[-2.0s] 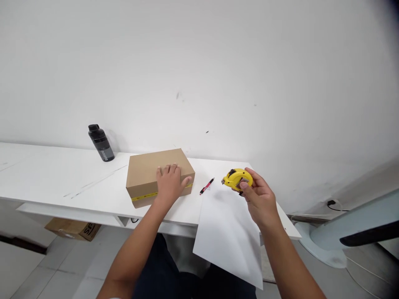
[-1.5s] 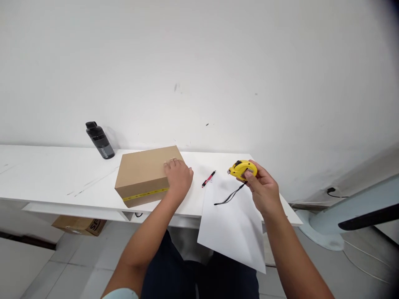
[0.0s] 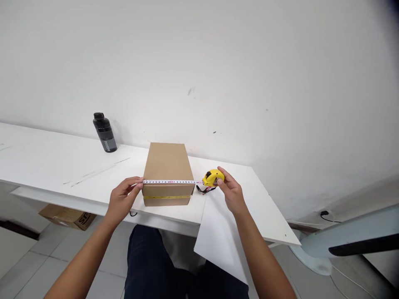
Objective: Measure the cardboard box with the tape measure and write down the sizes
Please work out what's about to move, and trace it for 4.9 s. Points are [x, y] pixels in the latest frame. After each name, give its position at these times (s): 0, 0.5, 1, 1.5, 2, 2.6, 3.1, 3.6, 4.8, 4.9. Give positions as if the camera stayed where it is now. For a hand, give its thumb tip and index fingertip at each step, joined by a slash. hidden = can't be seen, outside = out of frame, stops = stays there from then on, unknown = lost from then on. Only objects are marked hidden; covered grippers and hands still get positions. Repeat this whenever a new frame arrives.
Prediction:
yellow tape measure: [213, 178] [206, 178] [206, 179] [212, 211] [232, 210] [244, 212] [242, 211] [236, 209] [198, 206] [195, 206]
left hand: [140, 185]/[141, 182] [142, 188]/[144, 183] [143, 187]/[144, 183] [172, 221]/[177, 225] [175, 215]/[182, 219] [154, 209]/[162, 210] [155, 207]/[162, 208] [167, 210]/[174, 211] [158, 201]/[153, 185] [159, 199]/[153, 188]
right hand: [218, 179]/[217, 167] [211, 181]/[209, 168] [211, 181]/[210, 169] [219, 213]/[216, 194] [239, 218]/[237, 199] [251, 221]/[252, 202] [249, 221]/[250, 201] [243, 218]/[243, 199] [201, 200]/[193, 185] [196, 201]/[186, 189]

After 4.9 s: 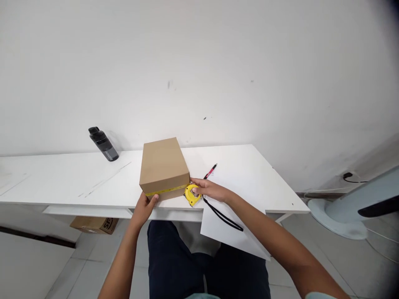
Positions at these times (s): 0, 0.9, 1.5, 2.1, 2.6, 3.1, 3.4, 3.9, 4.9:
yellow tape measure: [193, 194] [211, 204] [209, 186] [185, 170] [191, 153] [194, 154] [193, 154] [205, 195] [260, 188]
left hand: [159, 195]/[154, 186] [172, 198]/[159, 161] [173, 183]/[178, 170] [150, 196]/[150, 192] [147, 184]/[148, 179] [154, 183]/[150, 180] [154, 183]/[149, 181] [183, 215]/[182, 217] [160, 180]/[151, 166]
right hand: [192, 190]/[183, 180] [212, 192]/[200, 191] [214, 180]/[206, 181] [192, 168]/[191, 147] [198, 148]/[197, 141] [201, 153]/[199, 146] [200, 152]/[199, 146] [213, 187]/[210, 180] [262, 180]/[258, 181]

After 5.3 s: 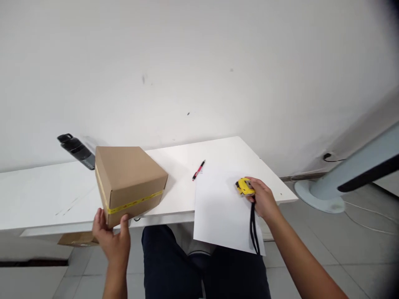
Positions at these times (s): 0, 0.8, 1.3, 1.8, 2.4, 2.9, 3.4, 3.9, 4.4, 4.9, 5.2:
yellow tape measure: [245, 187] [241, 188] [219, 164] [209, 162] [210, 163] [212, 156] [215, 149] stops
red and black pen: [198, 170] [198, 170] [198, 170] [198, 170] [198, 170] [198, 170] [213, 148] [210, 166] [212, 166] stops
right hand: [247, 178]/[245, 179] [243, 178]/[243, 180] [218, 157]/[220, 161] [213, 156]/[213, 160] [205, 169]/[211, 160] [207, 155]/[207, 151] [204, 153]/[203, 154] [199, 170]/[199, 171] [200, 171]/[201, 173] stops

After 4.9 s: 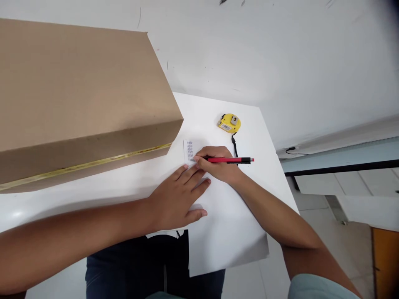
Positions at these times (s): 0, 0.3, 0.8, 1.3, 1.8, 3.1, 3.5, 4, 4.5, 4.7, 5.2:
cardboard box with yellow tape: [78, 102] [78, 102] [78, 102] [78, 102] [78, 102] [78, 102] [83, 117] hidden hidden hidden hidden
yellow tape measure: [229, 123] [229, 123] [229, 123] [229, 123] [229, 123] [226, 121] [229, 121] hidden hidden hidden [176, 85]
red and black pen: [224, 159] [226, 158] [227, 159] [227, 159] [229, 157] [176, 138] stops
left hand: [207, 213]/[209, 181] [207, 213]/[208, 181] [208, 213]/[209, 181] [207, 213]/[208, 182] [208, 214]/[209, 182] [199, 218]/[204, 205] [45, 187]/outside unknown
right hand: [197, 157]/[197, 163] [198, 157]/[198, 162] [199, 158]/[199, 163] [200, 157]/[201, 162] [200, 156]/[201, 162] [222, 123]/[233, 112] [222, 127]/[234, 118] unknown

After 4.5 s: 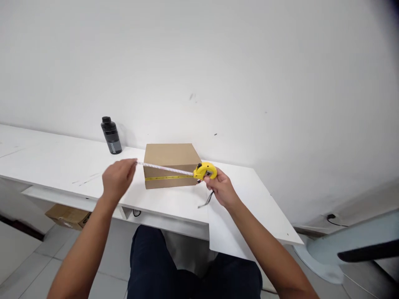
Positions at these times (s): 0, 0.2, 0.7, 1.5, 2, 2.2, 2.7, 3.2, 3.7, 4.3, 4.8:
cardboard box with yellow tape: [171, 165] [171, 165] [178, 165] [171, 172] stops
yellow tape measure: [205, 172] [220, 157] [207, 153] [204, 164] [201, 166] [202, 173] [217, 175] [218, 179] [227, 175] [234, 203] [252, 197]
left hand: [135, 168]/[137, 163] [138, 162]/[139, 161] [151, 169]/[151, 166] [142, 177]/[137, 170] [131, 168]/[135, 165] [128, 174]/[133, 171] [132, 173]/[138, 167] [131, 172]/[136, 168] [123, 166]/[127, 163] [210, 203]/[215, 205] [202, 183]/[198, 172]
right hand: [203, 180]/[205, 169] [218, 161]/[221, 158] [209, 155]/[209, 152] [206, 168]/[205, 162] [203, 169]/[202, 164] [205, 177]/[203, 170] [220, 181]/[220, 172] [220, 186]/[219, 175] [227, 182]/[227, 172] [234, 214]/[232, 197] [253, 204]/[251, 191]

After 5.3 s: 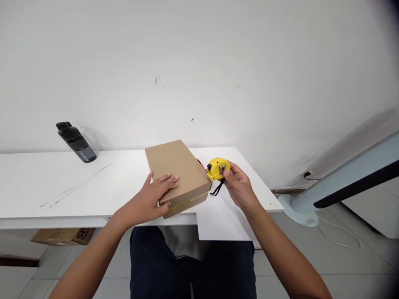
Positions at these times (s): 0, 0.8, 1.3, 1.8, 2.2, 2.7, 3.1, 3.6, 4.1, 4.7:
cardboard box with yellow tape: [176, 176] [178, 177] [178, 177] [178, 177] [178, 177] [179, 174] [171, 176] [163, 175] [175, 175] [175, 175]
yellow tape measure: [218, 169] [216, 166] [223, 175] [226, 175] [226, 177] [230, 194] [196, 216] [182, 222] [202, 191] [210, 165]
left hand: [165, 201]/[179, 185] [148, 193]/[157, 185] [160, 202]/[160, 187] [160, 199]/[161, 187] [160, 204]/[167, 200] [195, 203]/[195, 190] [166, 213]/[153, 188] [178, 178]/[173, 164] [191, 213]/[188, 185] [146, 189]/[152, 178]
right hand: [224, 170]/[220, 162] [220, 170]/[219, 160] [230, 180]/[228, 168] [232, 180]/[230, 168] [235, 183]/[231, 171] [238, 198]/[238, 177] [202, 207]/[197, 182] [186, 218]/[180, 213] [211, 198]/[199, 177] [218, 167]/[216, 152]

